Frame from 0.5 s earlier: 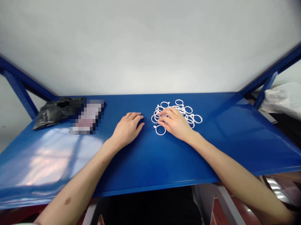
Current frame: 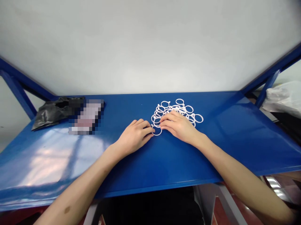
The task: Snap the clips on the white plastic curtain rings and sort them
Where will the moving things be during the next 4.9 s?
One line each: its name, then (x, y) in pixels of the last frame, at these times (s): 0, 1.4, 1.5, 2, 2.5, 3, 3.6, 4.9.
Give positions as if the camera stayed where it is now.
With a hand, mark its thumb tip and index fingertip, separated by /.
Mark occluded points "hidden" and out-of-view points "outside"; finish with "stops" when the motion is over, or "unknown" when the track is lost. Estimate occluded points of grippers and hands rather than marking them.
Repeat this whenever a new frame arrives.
white plastic curtain ring: (157, 130) (153, 127) (153, 126) (148, 119) (118, 112) stops
white plastic curtain ring: (159, 122) (154, 125) (154, 125) (149, 117) (120, 109) stops
white plastic curtain ring: hidden hidden hidden hidden hidden (160, 109) (153, 120) (155, 121)
left hand: (153, 133)/(154, 133) (151, 132)/(151, 137) (151, 132)/(152, 136) (147, 124)/(149, 127) (134, 118)/(133, 113) (144, 127)/(145, 123) (151, 129)/(151, 129) (147, 126)/(148, 133)
right hand: (161, 126)/(159, 127) (155, 133)/(157, 133) (157, 130)/(157, 131) (157, 126)/(153, 121) (158, 124)/(157, 124) (160, 118)/(161, 113) (155, 125)/(156, 127) (158, 127)/(156, 132)

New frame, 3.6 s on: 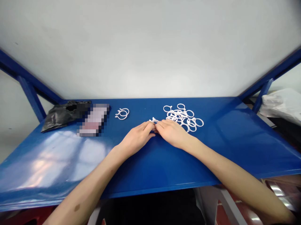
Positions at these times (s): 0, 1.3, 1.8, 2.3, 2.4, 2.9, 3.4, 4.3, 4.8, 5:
white plastic curtain ring: (154, 124) (156, 125) (135, 118) (135, 117) (136, 118) (136, 117) (133, 118) (126, 121) stops
white plastic curtain ring: (157, 123) (158, 125) (136, 116) (134, 115) (134, 115) (137, 115) (130, 116) stops
white plastic curtain ring: hidden hidden (174, 130) (174, 130) (174, 130) (174, 130) (173, 129) (155, 135) (156, 130) (158, 129)
white plastic curtain ring: hidden hidden hidden hidden hidden (162, 125) (172, 127) (155, 133) (156, 130) (157, 128)
left hand: (154, 132)/(154, 132) (150, 129)/(151, 136) (135, 121)/(135, 122) (131, 120)/(133, 119) (131, 120)/(132, 119) (135, 121)/(135, 119) (132, 118)/(130, 117) (151, 128)/(154, 125) (149, 128)/(152, 126) (156, 138)/(156, 137)
right hand: (157, 128)/(158, 131) (161, 130)/(158, 135) (169, 127)/(172, 122) (169, 122)/(169, 123) (167, 124)/(167, 125) (161, 130)/(162, 129) (174, 131)/(175, 135) (158, 139)/(154, 141) (159, 136)/(155, 137) (159, 134)/(157, 136)

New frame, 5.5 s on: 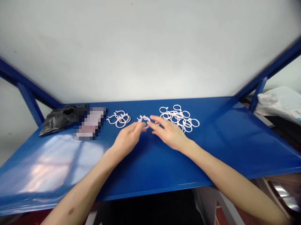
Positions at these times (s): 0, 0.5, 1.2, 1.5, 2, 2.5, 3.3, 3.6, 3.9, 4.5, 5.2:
white plastic curtain ring: hidden (163, 126) (153, 130) (150, 131) (147, 131) (146, 132) (148, 132) (148, 132) (151, 133) (151, 135) (141, 121)
white plastic curtain ring: hidden hidden (167, 117) (167, 117) (166, 116) (148, 130) (150, 130) (151, 130) (152, 131) (153, 133) (143, 120)
left hand: (143, 130)/(147, 132) (130, 121)/(128, 118) (152, 136)/(154, 136) (146, 136)/(147, 140) (146, 134)/(147, 137) (143, 133)/(143, 131) (145, 134)/(147, 135) (147, 134)/(146, 139) (146, 134)/(147, 140) (146, 139)/(148, 144) (139, 126)/(140, 129)
right hand: (154, 131)/(148, 130) (169, 119)/(168, 120) (154, 135)/(155, 134) (151, 138)/(152, 136) (166, 119)/(165, 119) (153, 134)/(149, 136) (151, 135)/(150, 137) (151, 135)/(152, 137) (154, 136)/(153, 140) (155, 140)/(154, 142) (155, 129)/(150, 122)

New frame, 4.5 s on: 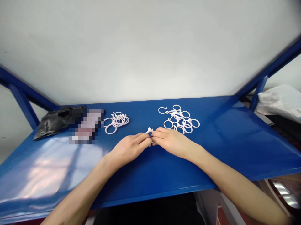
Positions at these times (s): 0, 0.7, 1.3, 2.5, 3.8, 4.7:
white plastic curtain ring: (150, 136) (140, 122) hidden hidden hidden hidden
white plastic curtain ring: (152, 134) (142, 121) hidden hidden hidden hidden
white plastic curtain ring: hidden hidden hidden (160, 122) (151, 130) (152, 132)
left hand: (145, 141)/(147, 146) (138, 128)/(139, 130) (125, 120)/(123, 118) (148, 134)/(148, 133) (147, 136)/(147, 131) (148, 134)/(149, 130)
right hand: (154, 142)/(154, 144) (154, 130)/(149, 123) (178, 117)/(179, 119) (159, 126)/(160, 126) (148, 135)/(150, 132) (154, 137)/(151, 134)

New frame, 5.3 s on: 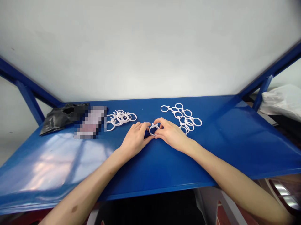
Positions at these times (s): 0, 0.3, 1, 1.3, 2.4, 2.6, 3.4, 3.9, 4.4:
white plastic curtain ring: (154, 130) (153, 131) (141, 120) hidden hidden hidden hidden hidden hidden
white plastic curtain ring: (155, 129) (155, 129) (142, 119) hidden hidden hidden hidden hidden hidden
white plastic curtain ring: hidden hidden hidden (177, 114) (157, 128) (155, 130) (149, 124) (151, 127) (152, 129)
white plastic curtain ring: (164, 109) (164, 109) (164, 109) (164, 109) (164, 109) (164, 109) (158, 124) (153, 126) (154, 128)
left hand: (153, 135)/(151, 128) (152, 134)/(151, 136) (139, 125)/(143, 125) (137, 122)/(133, 126) (156, 136)/(157, 135) (156, 136)/(154, 137) (147, 130)/(150, 131) (152, 133)/(151, 134) (148, 131)/(150, 137)
right hand: (155, 135)/(156, 137) (155, 134)/(156, 136) (158, 125)/(154, 117) (174, 115)/(174, 113) (156, 122)/(156, 130) (155, 127)/(155, 131) (160, 128)/(158, 129) (156, 134)/(154, 133) (154, 134)/(155, 134)

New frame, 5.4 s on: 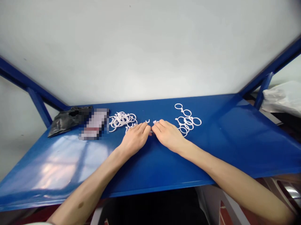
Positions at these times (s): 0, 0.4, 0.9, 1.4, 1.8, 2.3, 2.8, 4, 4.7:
white plastic curtain ring: (150, 127) (142, 123) hidden hidden hidden hidden hidden hidden hidden
white plastic curtain ring: (152, 126) (143, 121) hidden hidden hidden hidden hidden hidden hidden
white plastic curtain ring: hidden hidden (182, 133) (182, 133) (180, 130) (159, 135) (157, 140) (157, 140) (155, 137)
white plastic curtain ring: hidden hidden (185, 131) (185, 131) (182, 128) (159, 132) (154, 133) (157, 138) (156, 135)
white plastic curtain ring: hidden hidden hidden hidden hidden (160, 125) (160, 129) (160, 129) (171, 125)
left hand: (149, 130)/(148, 135) (142, 127)/(141, 130) (139, 123)/(137, 122) (148, 131)/(148, 130) (150, 132)/(149, 131) (154, 133)/(153, 134) (153, 133)/(153, 131) (148, 132)/(153, 125) (154, 140)/(154, 141)
right hand: (154, 130)/(154, 133) (159, 125)/(155, 118) (181, 117)/(181, 119) (182, 127)/(182, 124) (181, 126)/(181, 128) (161, 130)/(162, 130) (154, 134)/(158, 132) (163, 134)/(161, 136) (158, 141)/(157, 141)

